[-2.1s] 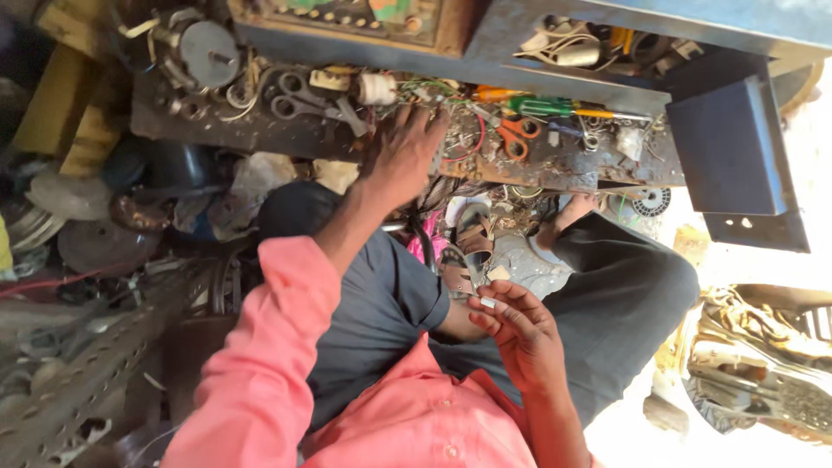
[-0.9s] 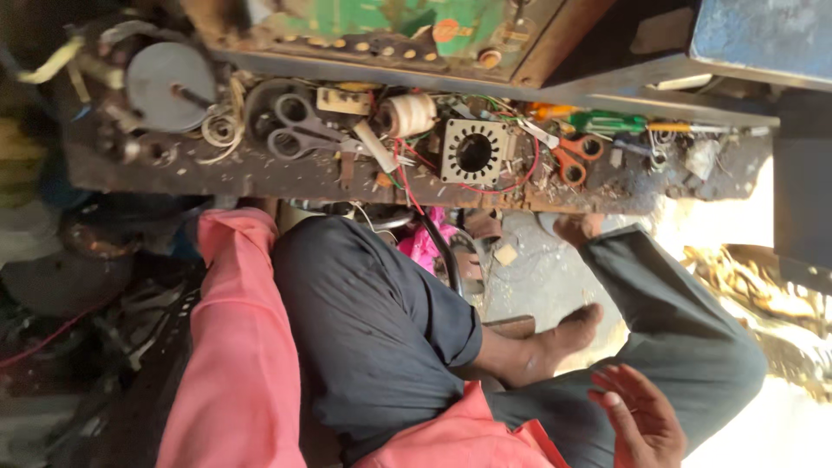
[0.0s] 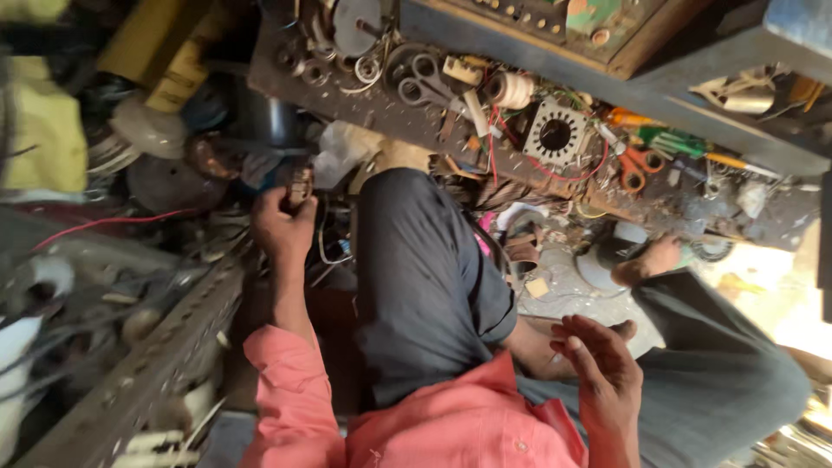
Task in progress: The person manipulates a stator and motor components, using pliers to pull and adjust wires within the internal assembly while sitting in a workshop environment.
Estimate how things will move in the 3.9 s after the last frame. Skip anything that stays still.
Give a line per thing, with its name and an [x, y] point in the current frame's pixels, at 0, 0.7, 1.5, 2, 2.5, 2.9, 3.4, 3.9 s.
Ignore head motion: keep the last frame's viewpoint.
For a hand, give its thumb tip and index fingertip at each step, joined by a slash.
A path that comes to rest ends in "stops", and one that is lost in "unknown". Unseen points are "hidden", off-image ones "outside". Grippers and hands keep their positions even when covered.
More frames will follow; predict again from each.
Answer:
round copper-wound stator with shaft: [298, 186] [603, 381] [644, 389] [640, 387] [679, 423] [672, 421] [651, 410] [672, 424]
left hand: [310, 201]/[291, 195] [566, 365]/[577, 347] [642, 412]/[665, 362] [634, 420]/[656, 351] [658, 462]/[698, 439] [656, 464]/[677, 450] [655, 467]/[715, 402] [631, 458]/[690, 390]
right hand: [575, 342]/[578, 319] [676, 413]/[616, 357] [685, 393]/[644, 350] [684, 394]/[637, 346] [725, 427]/[724, 386] [737, 437]/[720, 384] [710, 415]/[656, 362] [726, 427]/[727, 389]

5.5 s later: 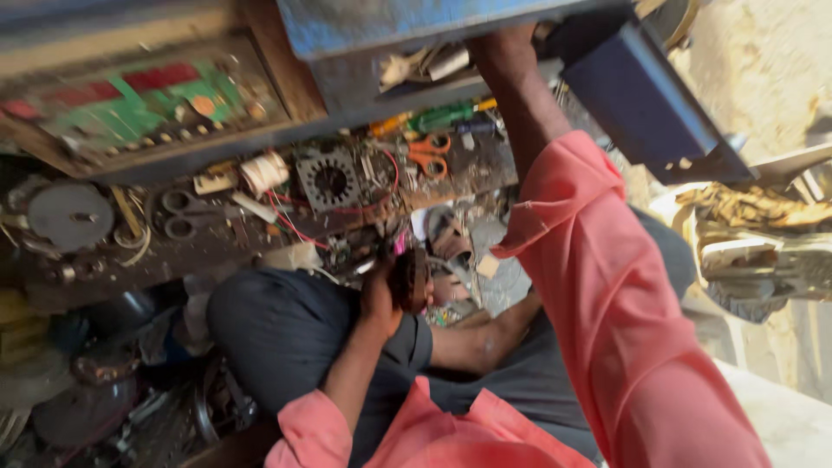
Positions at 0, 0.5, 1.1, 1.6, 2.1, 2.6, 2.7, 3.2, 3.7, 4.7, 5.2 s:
round copper-wound stator with shaft: [411, 278] [419, 268] [442, 276] [466, 301] [465, 310] [508, 330] [482, 321] [473, 301] [486, 317] [495, 319] [506, 311]
snips with red and yellow handles: hidden [511, 97] [560, 364] [553, 400] [546, 395] [579, 410] [574, 427] [569, 417] [561, 403] [553, 398] [564, 381]
left hand: [389, 255]/[418, 258] [395, 247]/[412, 244] [431, 249]/[435, 237] [471, 269]/[465, 255] [478, 290]/[473, 274] [493, 317]/[505, 287] [475, 289]/[490, 269] [470, 270]/[477, 259] [497, 289]/[492, 277] [505, 307]/[506, 287] [509, 295]/[515, 280]
right hand: [457, 2]/outside [512, 116]/[520, 111] [548, 423]/[551, 425] outside/[558, 438] [556, 459]/[556, 439] [590, 467]/[599, 452] outside/[604, 456] outside/[572, 466] outside/[579, 448] [557, 449]/[569, 440] [563, 414]/[594, 426]

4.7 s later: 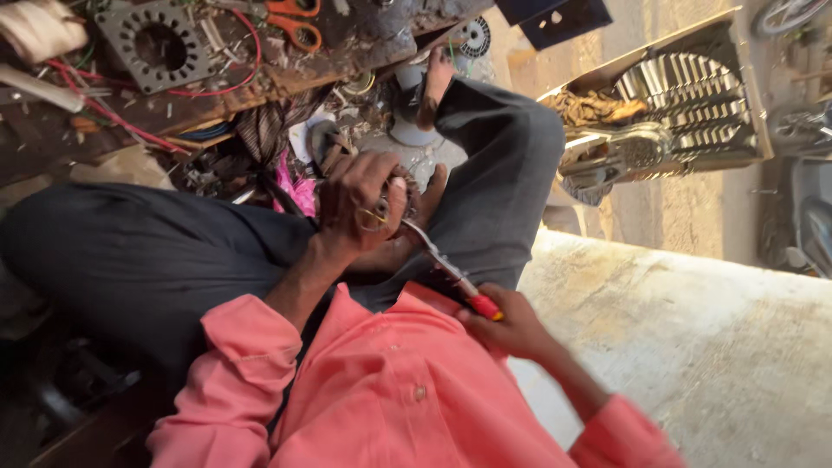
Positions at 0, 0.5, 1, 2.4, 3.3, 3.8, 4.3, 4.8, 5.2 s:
round copper-wound stator with shaft: [393, 196] [401, 190] [398, 209] [377, 194] [402, 187] [414, 205] [412, 195] [368, 185] [374, 179]
snips with red and yellow handles: [455, 273] [462, 256] [458, 265] [472, 261] [466, 259] [477, 264] [483, 259] [472, 245] [496, 249]
left hand: [401, 181]/[398, 161] [403, 170]/[406, 156] [398, 190]/[408, 175] [385, 171]/[379, 164] [409, 174]/[415, 154] [411, 197]/[419, 183] [411, 188]/[415, 156] [355, 164]/[375, 158] [363, 161]/[366, 146]
right hand: [465, 314]/[473, 305] [465, 285]/[492, 287] [472, 281]/[489, 278] [494, 309]/[485, 295] [472, 293]/[489, 283] [479, 289]/[503, 284] [497, 299]/[502, 291] [487, 275]/[497, 264] [506, 300]/[501, 296]

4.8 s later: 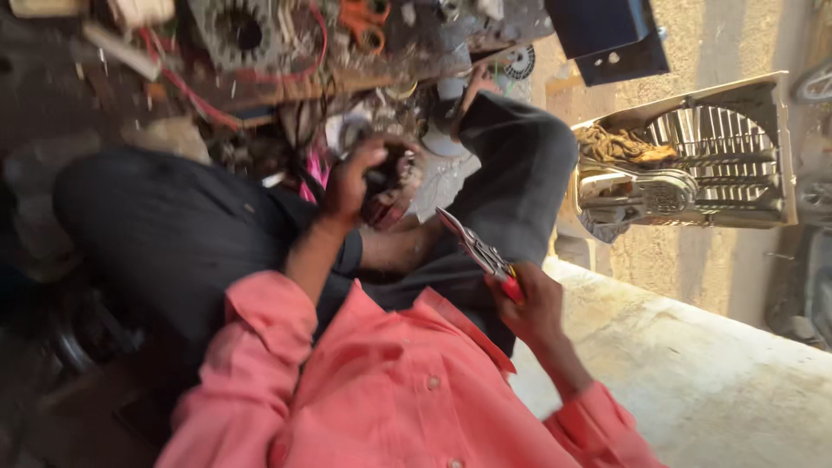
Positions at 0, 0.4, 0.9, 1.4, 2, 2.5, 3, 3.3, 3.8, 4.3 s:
round copper-wound stator with shaft: [391, 186] [399, 181] [401, 193] [404, 199] [417, 201] [421, 190] [426, 201] [401, 186] [382, 190] [398, 186]
snips with red and yellow handles: [485, 256] [509, 262] [492, 258] [486, 260] [482, 269] [479, 253] [483, 260] [484, 250] [524, 256] [486, 257]
left hand: [381, 164]/[401, 160] [391, 161]/[395, 147] [406, 176]/[408, 153] [413, 199]/[426, 166] [427, 195]/[447, 164] [426, 181]/[442, 155] [429, 199]/[449, 185] [401, 174]/[417, 157] [380, 153]/[385, 138] [402, 160]/[401, 146]
right hand: [496, 287]/[508, 277] [515, 313]/[509, 309] [519, 307]/[509, 289] [511, 306]/[513, 281] [490, 308]/[506, 297] [482, 281]/[511, 282] [487, 287]/[511, 276] [492, 278]/[512, 272] [525, 294]/[521, 288] [510, 310]/[502, 293]

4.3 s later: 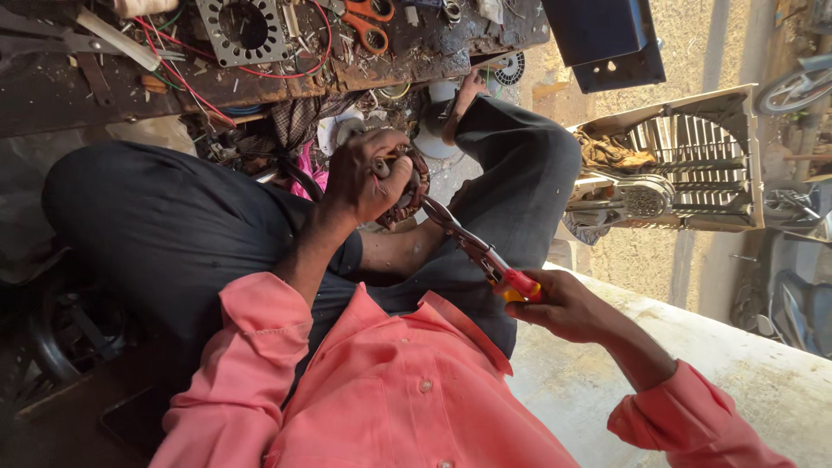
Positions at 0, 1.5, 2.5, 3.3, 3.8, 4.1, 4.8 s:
round copper-wound stator with shaft: [399, 183] [413, 195] [405, 191] [423, 190] [407, 179] [405, 181] [402, 168]
snips with red and yellow handles: [485, 256] [477, 252] [481, 240] [491, 240] [480, 232] [482, 239] [479, 223]
left hand: [405, 157]/[404, 143] [423, 182]/[430, 161] [408, 172]/[415, 145] [422, 178]/[433, 148] [412, 157]/[419, 132] [409, 165]/[417, 130] [409, 149]/[417, 129]
right hand: [508, 310]/[500, 293] [499, 295]/[511, 285] [495, 279]/[511, 268] [501, 275]/[518, 263] [486, 253]/[514, 241] [495, 278]/[515, 269] [485, 251]/[518, 247]

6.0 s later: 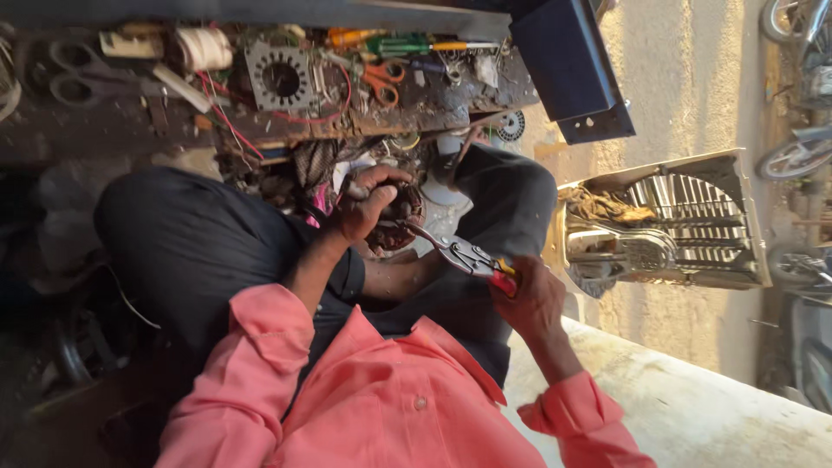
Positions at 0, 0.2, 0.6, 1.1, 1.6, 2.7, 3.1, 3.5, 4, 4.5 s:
round copper-wound stator with shaft: [391, 216] [390, 216] [391, 197] [391, 197] [396, 206] [409, 220] [423, 239] [427, 229] [409, 218] [406, 203]
snips with red and yellow handles: [469, 257] [462, 268] [528, 269] [512, 270] [511, 269] [485, 340] [483, 323] [487, 347] [509, 335] [487, 290]
left hand: [390, 194]/[404, 181] [393, 198]/[407, 184] [381, 181]/[390, 177] [378, 173]/[407, 183] [379, 186]/[386, 183] [403, 181]/[405, 196] [417, 196]/[425, 211] [416, 213]/[415, 194] [403, 194]/[400, 182] [416, 182]/[408, 173]
right hand: [490, 280]/[513, 267] [483, 312]/[493, 304] [527, 334]/[512, 313] [520, 323]/[506, 309] [519, 321]/[505, 308] [513, 376]/[517, 373] [469, 271]/[483, 237] [505, 407]/[525, 369] [513, 381]/[526, 384] [505, 348]/[497, 336]

